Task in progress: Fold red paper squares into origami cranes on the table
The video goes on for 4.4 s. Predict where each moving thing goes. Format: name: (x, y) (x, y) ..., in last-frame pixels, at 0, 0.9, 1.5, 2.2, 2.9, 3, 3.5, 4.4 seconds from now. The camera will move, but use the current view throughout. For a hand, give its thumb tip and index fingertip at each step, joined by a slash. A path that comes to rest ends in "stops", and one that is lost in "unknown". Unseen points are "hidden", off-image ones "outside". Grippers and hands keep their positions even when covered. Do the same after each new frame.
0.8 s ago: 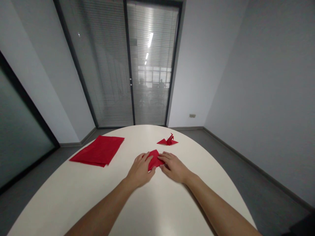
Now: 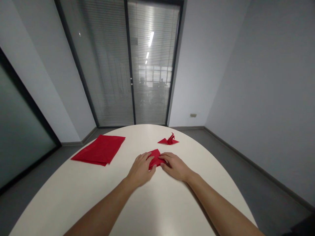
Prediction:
right hand: (162, 164)/(157, 158) (161, 162)/(157, 161) (164, 160)/(160, 156) (162, 161)/(158, 160) (159, 168)/(156, 159) (159, 170)/(154, 158) (162, 173)/(155, 160) (161, 169)/(157, 158)

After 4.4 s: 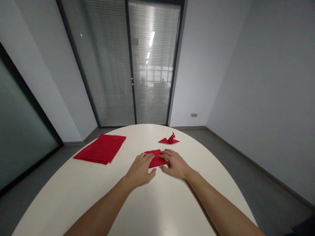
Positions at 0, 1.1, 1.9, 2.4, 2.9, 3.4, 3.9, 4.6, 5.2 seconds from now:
left hand: (155, 168)/(156, 157) (152, 160)/(155, 158) (150, 161)/(155, 159) (149, 164)/(156, 161) (153, 162)/(153, 162) (153, 161)/(153, 157) (154, 164)/(153, 156) stops
right hand: (162, 167)/(158, 156) (162, 160)/(158, 160) (164, 162)/(157, 161) (163, 165)/(155, 163) (163, 166)/(159, 167) unknown

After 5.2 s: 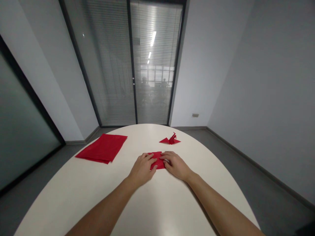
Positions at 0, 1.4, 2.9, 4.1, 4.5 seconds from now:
folded red origami paper: (158, 161) (159, 162) (156, 164) (156, 169) (158, 169)
left hand: (155, 165)/(159, 159) (155, 161)/(158, 153) (150, 154)/(152, 156) (151, 156)/(152, 157) (154, 158)/(154, 157)
right hand: (165, 162)/(159, 159) (163, 164)/(162, 165) (164, 161)/(163, 160) (161, 159)/(163, 161) (163, 157)/(164, 158)

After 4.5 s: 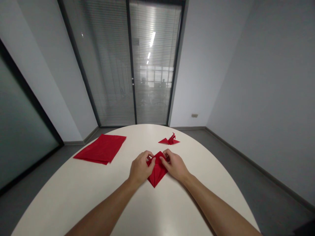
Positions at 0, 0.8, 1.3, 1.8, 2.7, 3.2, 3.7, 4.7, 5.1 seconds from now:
folded red origami paper: (157, 169) (159, 169) (161, 172) (161, 171) (162, 171) (162, 171) (163, 171) (163, 174) (159, 171)
left hand: (153, 158)/(153, 158) (153, 159)/(155, 158) (155, 161)/(155, 162) (153, 163)/(157, 152) (154, 158)/(160, 156) (155, 159)/(160, 157) (155, 158)/(161, 157) (157, 164)/(159, 164) (151, 160)/(151, 163)
right hand: (162, 158)/(163, 159) (161, 158)/(164, 160) (162, 159)/(156, 151) (165, 155)/(161, 153) (167, 152)/(165, 151) (164, 155)/(165, 150) (164, 155)/(165, 149) (162, 156)/(162, 149) (162, 159)/(163, 151)

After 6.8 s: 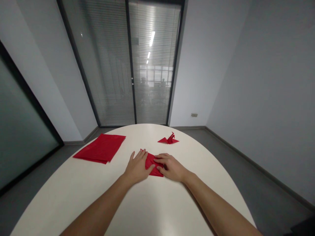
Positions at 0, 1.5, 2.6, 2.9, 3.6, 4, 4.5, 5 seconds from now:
folded red origami paper: (153, 165) (151, 161) (152, 157) (151, 160) (154, 161) stops
left hand: (153, 165)/(150, 153) (153, 170)/(152, 160) (144, 156)/(145, 153) (141, 154)/(140, 150) (148, 165)/(150, 160) (153, 170)/(152, 162) (154, 172)/(152, 163) (153, 168)/(150, 164)
right hand: (158, 168)/(152, 161) (159, 165)/(157, 166) (159, 155)/(157, 155) (158, 155)/(156, 155) (162, 156)/(161, 156) (163, 157)/(160, 153) (163, 160)/(158, 156) (160, 157)/(157, 155)

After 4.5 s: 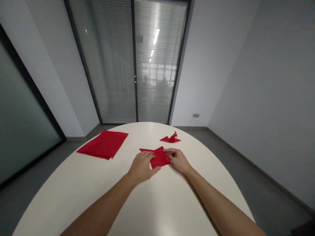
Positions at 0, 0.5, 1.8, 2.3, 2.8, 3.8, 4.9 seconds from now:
left hand: (159, 167)/(156, 158) (158, 163)/(154, 160) (156, 164)/(159, 158) (160, 172)/(164, 161) (161, 173)/(164, 164) (156, 164)/(158, 152) (159, 167)/(158, 155)
right hand: (168, 156)/(162, 152) (165, 152)/(162, 151) (171, 155)/(163, 154) (166, 154)/(166, 148) (167, 155)/(166, 149) (166, 159)/(158, 157) (164, 164)/(158, 158)

